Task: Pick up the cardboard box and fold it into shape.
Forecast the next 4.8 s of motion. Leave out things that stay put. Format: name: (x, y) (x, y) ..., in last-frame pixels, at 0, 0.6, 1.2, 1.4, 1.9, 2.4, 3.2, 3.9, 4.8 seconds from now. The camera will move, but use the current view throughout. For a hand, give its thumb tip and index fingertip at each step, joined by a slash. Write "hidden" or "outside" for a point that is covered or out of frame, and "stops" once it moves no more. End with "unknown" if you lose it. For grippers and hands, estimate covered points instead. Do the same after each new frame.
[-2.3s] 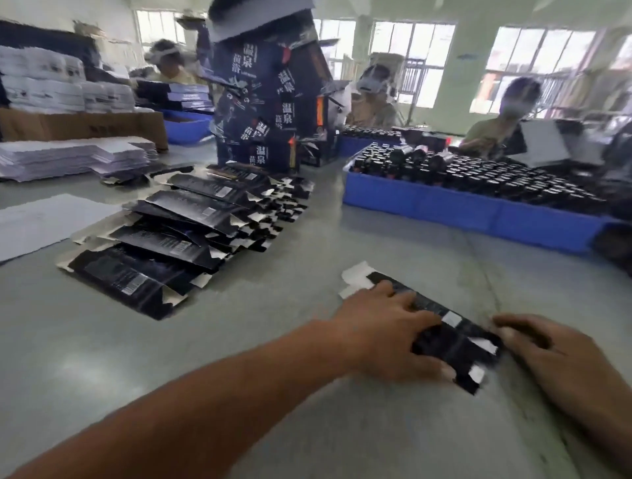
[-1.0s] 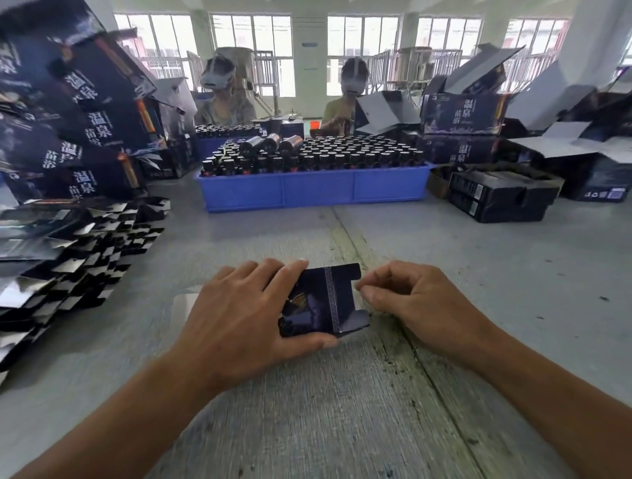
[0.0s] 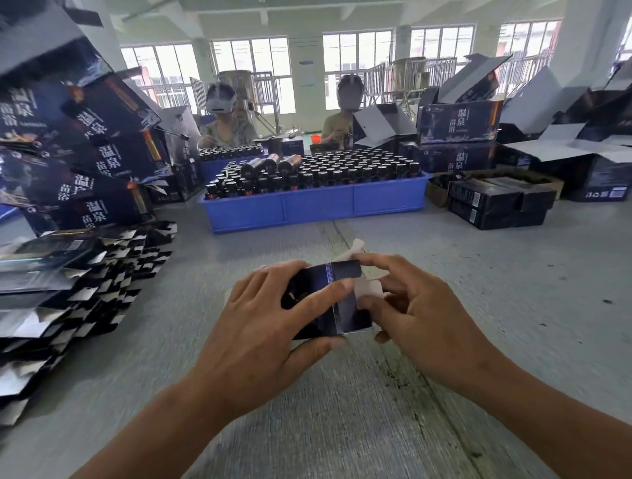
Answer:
dark blue cardboard box: (311, 299) (309, 298) (308, 297) (309, 298) (314, 297) (322, 301) (321, 301) (323, 286) (329, 313)
left hand: (336, 335)/(338, 275) (324, 340)/(330, 287) (321, 336)/(338, 285) (322, 339)/(339, 289) (334, 338)/(327, 262) (339, 344)/(329, 257) (348, 341)/(335, 256) (305, 283)/(280, 245) (313, 292)/(298, 245)
right hand: (360, 295)/(349, 254) (361, 295)/(344, 274) (350, 310)/(345, 276) (350, 312)/(347, 271) (353, 296)/(349, 267) (356, 301)/(354, 285) (356, 294)/(352, 283) (354, 348)/(353, 294) (368, 288)/(366, 236)

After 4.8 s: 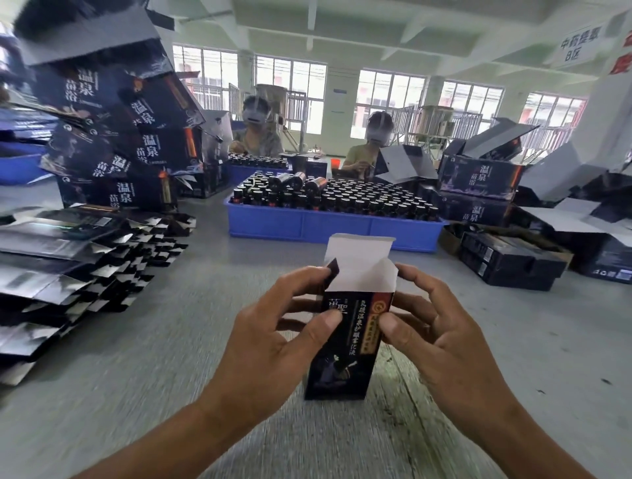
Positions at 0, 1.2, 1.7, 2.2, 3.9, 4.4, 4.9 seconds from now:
dark blue cardboard box: (348, 338) (350, 345) (351, 346) (352, 345) (465, 261) stops
left hand: (336, 315)/(331, 268) (330, 299)/(340, 292) (332, 298)/(338, 262) (331, 307)/(342, 287) unknown
right hand: (387, 322)/(394, 272) (407, 306)/(393, 280) (408, 310)/(394, 281) (394, 310)/(386, 295) (453, 270)/(467, 268) (432, 283)/(444, 266) unknown

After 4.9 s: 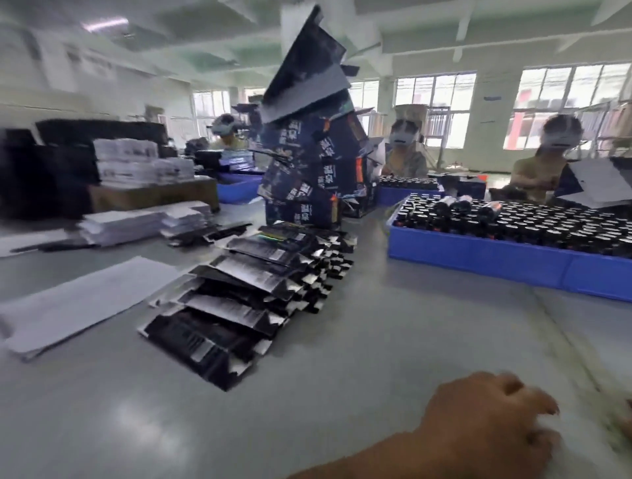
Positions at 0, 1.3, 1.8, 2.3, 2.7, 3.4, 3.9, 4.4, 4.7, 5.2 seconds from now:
dark blue cardboard box: (197, 348) hidden (465, 373) (496, 367) (530, 383) (534, 372) (532, 372) (521, 365) (527, 370) (541, 371)

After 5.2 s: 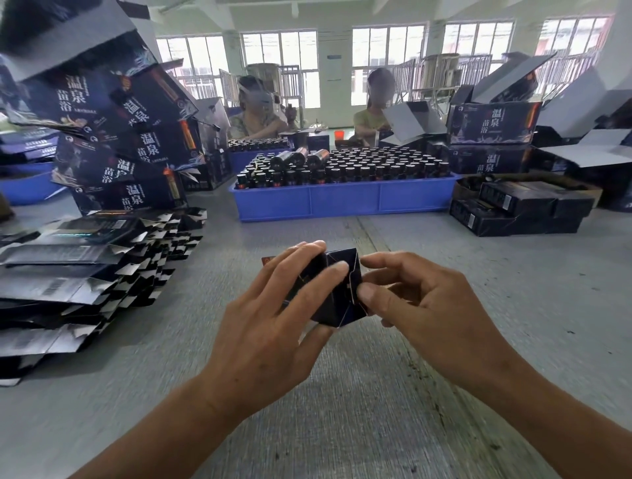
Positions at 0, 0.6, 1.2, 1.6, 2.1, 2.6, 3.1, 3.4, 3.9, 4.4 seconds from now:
dark blue cardboard box: (318, 286) (330, 292) (314, 276) (326, 286) (341, 302) stops
left hand: (332, 317)/(334, 259) (342, 327)/(335, 248) (335, 324)/(357, 257) (311, 268)/(298, 231) (331, 297)/(302, 235) (328, 292)/(322, 246) (315, 267)/(328, 253) (310, 268)/(328, 253) (313, 263)/(320, 253) (313, 276)/(323, 250)
right hand: (362, 287)/(358, 258) (362, 294)/(361, 278) (352, 300)/(367, 239) (349, 347)/(344, 301) (375, 291)/(377, 257) (370, 284)/(360, 234) (381, 275)/(372, 256) (381, 272)/(374, 232) (389, 261)/(378, 246) (382, 270)/(371, 256)

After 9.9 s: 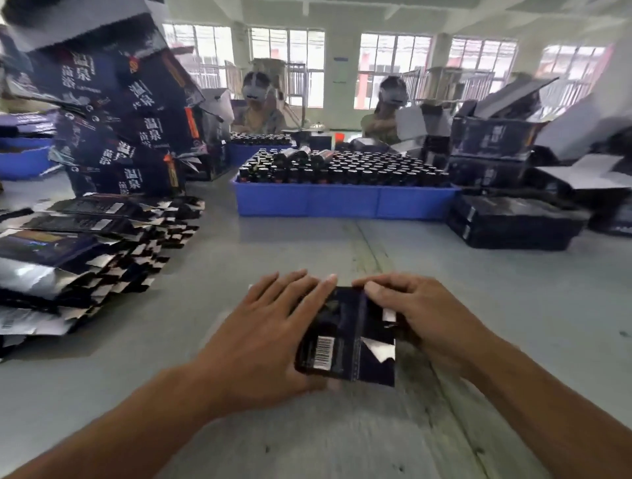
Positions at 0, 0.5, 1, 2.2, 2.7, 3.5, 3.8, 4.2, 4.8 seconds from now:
dark blue cardboard box: (321, 333) (319, 301) (335, 275) (321, 278) (313, 275) (316, 272) (328, 278) (333, 283) (316, 274)
left hand: (339, 380)/(331, 272) (347, 350)/(309, 253) (356, 305)/(344, 240) (333, 308)/(338, 271) (327, 301)/(336, 261) (331, 301)/(338, 261) (342, 310)/(338, 238) (348, 313)/(347, 241) (342, 317)/(371, 261)
right hand: (365, 286)/(351, 290) (370, 293)/(382, 286) (378, 277)/(373, 241) (373, 284)/(360, 256) (349, 309)/(348, 253) (371, 279)/(366, 241) (362, 281)/(361, 261) (365, 283)/(361, 273) (351, 291)/(367, 239)

